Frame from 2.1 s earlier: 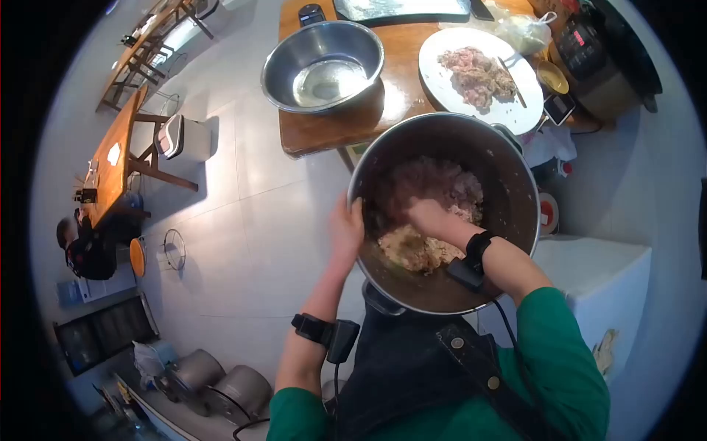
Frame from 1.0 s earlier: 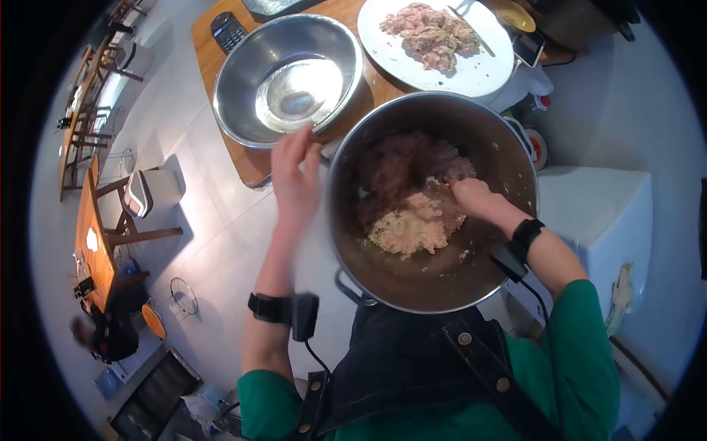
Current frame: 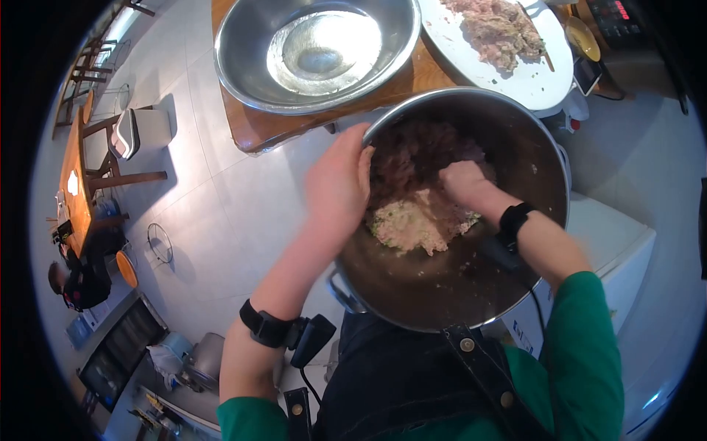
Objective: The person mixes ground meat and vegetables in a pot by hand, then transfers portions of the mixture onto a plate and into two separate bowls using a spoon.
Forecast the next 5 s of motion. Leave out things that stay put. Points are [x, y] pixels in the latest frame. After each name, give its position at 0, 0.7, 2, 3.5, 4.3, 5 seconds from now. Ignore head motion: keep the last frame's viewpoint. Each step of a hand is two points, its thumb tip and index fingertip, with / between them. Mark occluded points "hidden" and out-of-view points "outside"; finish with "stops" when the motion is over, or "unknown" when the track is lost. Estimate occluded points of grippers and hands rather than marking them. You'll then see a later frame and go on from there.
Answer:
large metal spoon with wooden handle: hidden hidden [483, 196] [450, 236] [401, 252] [448, 245]
right hand: [446, 182]/[449, 182] [467, 159]/[466, 158] [498, 205]/[499, 203] [463, 253]/[462, 247] [390, 233]/[388, 233] [427, 220]/[423, 219]

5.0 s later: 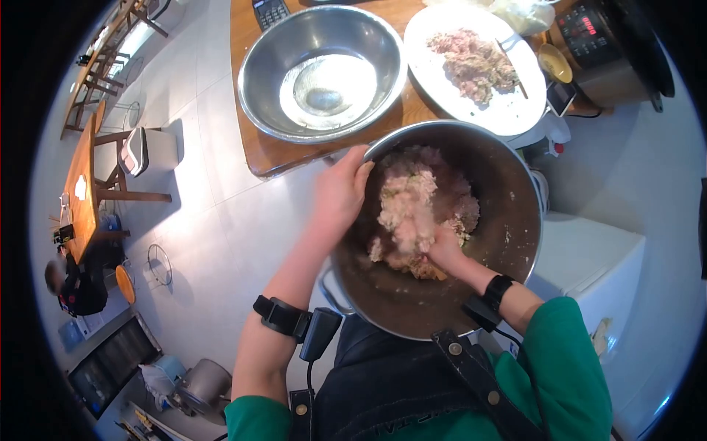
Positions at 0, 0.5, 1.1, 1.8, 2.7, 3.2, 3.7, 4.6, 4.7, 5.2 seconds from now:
large steel stockpot: [437, 229] [437, 240] [424, 241] [433, 230] [434, 207] [438, 234] [435, 243] [425, 239] [423, 240] [434, 228]
large metal spoon with wooden handle: [435, 256] [490, 232] [334, 74] [475, 186] [438, 216] [413, 236] [496, 203] [345, 15] [349, 33] [480, 202]
right hand: [417, 240]/[414, 239] [486, 253]/[480, 248] [367, 73]/[345, 52] [489, 196]/[487, 191] [397, 218]/[401, 217] [426, 250]/[421, 237] [521, 245]/[520, 211] [398, 62]/[394, 36] [409, 78]/[401, 50] [487, 218]/[489, 216]

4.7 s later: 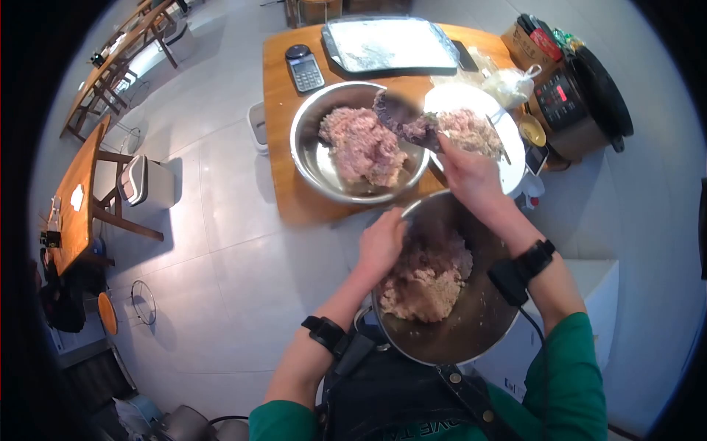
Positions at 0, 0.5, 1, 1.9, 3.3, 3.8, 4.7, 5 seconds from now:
large steel stockpot: [446, 279] [455, 269] [455, 253] [455, 265] [455, 265] [452, 278] [447, 277] [449, 289]
large metal spoon with wooden handle: [405, 119] [476, 253] hidden hidden [435, 271] [484, 268] [387, 109] [373, 154]
right hand: [445, 160]/[442, 139] [483, 265]/[484, 263] [451, 254]/[454, 250] [413, 278]/[413, 276] [438, 278]/[442, 284] [494, 292]/[489, 292] [433, 138]/[415, 113] [412, 174]/[395, 145]

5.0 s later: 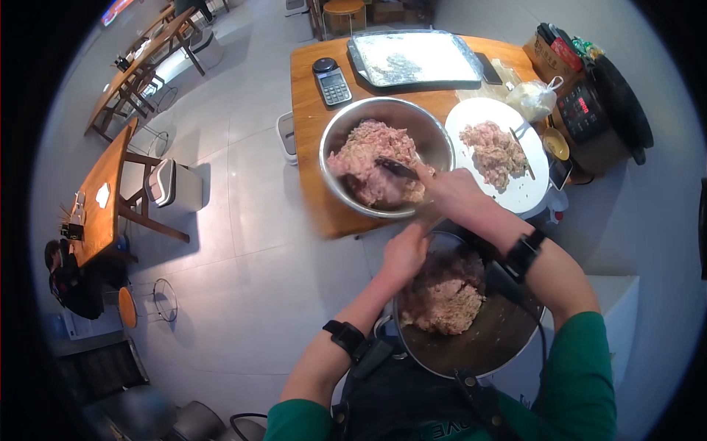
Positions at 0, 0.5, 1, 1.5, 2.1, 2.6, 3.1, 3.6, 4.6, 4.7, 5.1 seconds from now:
large metal spoon with wooden handle: [399, 170] [436, 135] [495, 272] [478, 270] [453, 268] [466, 273] [483, 281] [504, 290] [402, 154] [415, 151] [501, 260]
right hand: [436, 190]/[420, 162] [464, 175]/[461, 151] [501, 280]/[501, 275] [456, 272]/[457, 271] [460, 279]/[460, 273] [436, 296]/[435, 294] [438, 299]/[442, 301] [507, 311]/[503, 299] [429, 184]/[423, 168] [440, 187]/[434, 168] [522, 281]/[521, 269]

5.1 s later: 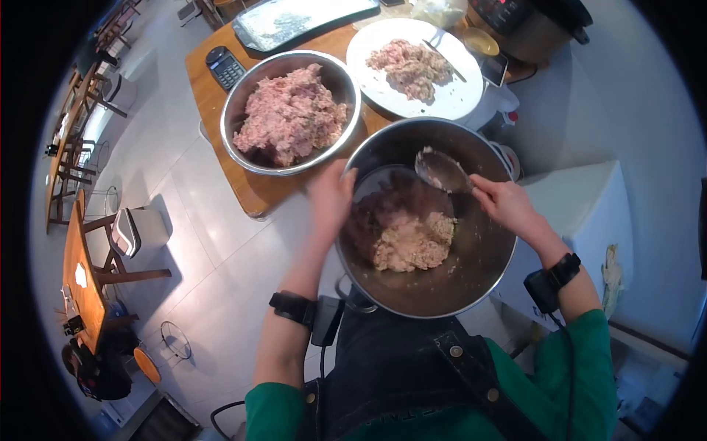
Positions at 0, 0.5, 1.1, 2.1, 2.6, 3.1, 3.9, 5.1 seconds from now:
stainless steel bowl: [291, 112] [291, 112] [291, 114] [586, 139] [616, 239] [622, 227] stops
large metal spoon with wooden handle: [445, 173] [438, 171] [444, 187] [473, 220] [494, 201] [515, 180] hidden [417, 205]
left hand: [352, 171]/[353, 167] [351, 164]/[351, 160] [290, 165]/[291, 156] [568, 172]/[563, 167] [607, 234]/[602, 234] [436, 146]/[422, 126] [342, 230]/[334, 222] [340, 227]/[334, 219]
right hand: [477, 189]/[472, 176] [457, 177]/[455, 174] [473, 214]/[469, 201] [476, 248]/[471, 231] [495, 273]/[487, 269] [529, 223]/[521, 198] [416, 208]/[419, 206] [430, 206]/[428, 202]

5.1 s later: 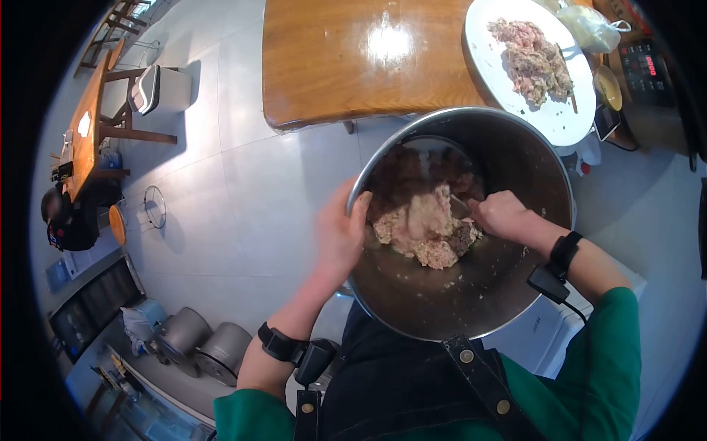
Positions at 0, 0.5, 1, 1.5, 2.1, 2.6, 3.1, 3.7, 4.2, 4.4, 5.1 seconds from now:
large steel stockpot: [460, 225] [460, 225] [461, 224] [454, 216] [447, 217] [445, 215] [444, 216] [441, 216] [435, 219] stops
large metal spoon with wooden handle: [460, 205] [408, 227] [418, 212] [492, 246] [566, 70] [609, 97] [547, 65] [571, 85] [613, 76] [599, 73] [606, 92]
small flat filling spatula: [568, 82] [568, 82] [568, 82] [568, 82] [568, 82] [568, 82] [568, 82] [568, 82] [568, 82] [568, 82] [584, 100]
right hand: [472, 216]/[473, 209] [423, 237]/[424, 230] [430, 223]/[430, 220] [505, 265]/[501, 258] [583, 114]/[580, 86] [623, 144]/[617, 114] [562, 116]/[564, 84] [596, 138]/[593, 107] [616, 111]/[619, 99] [593, 105]/[601, 108] [603, 130]/[604, 131]

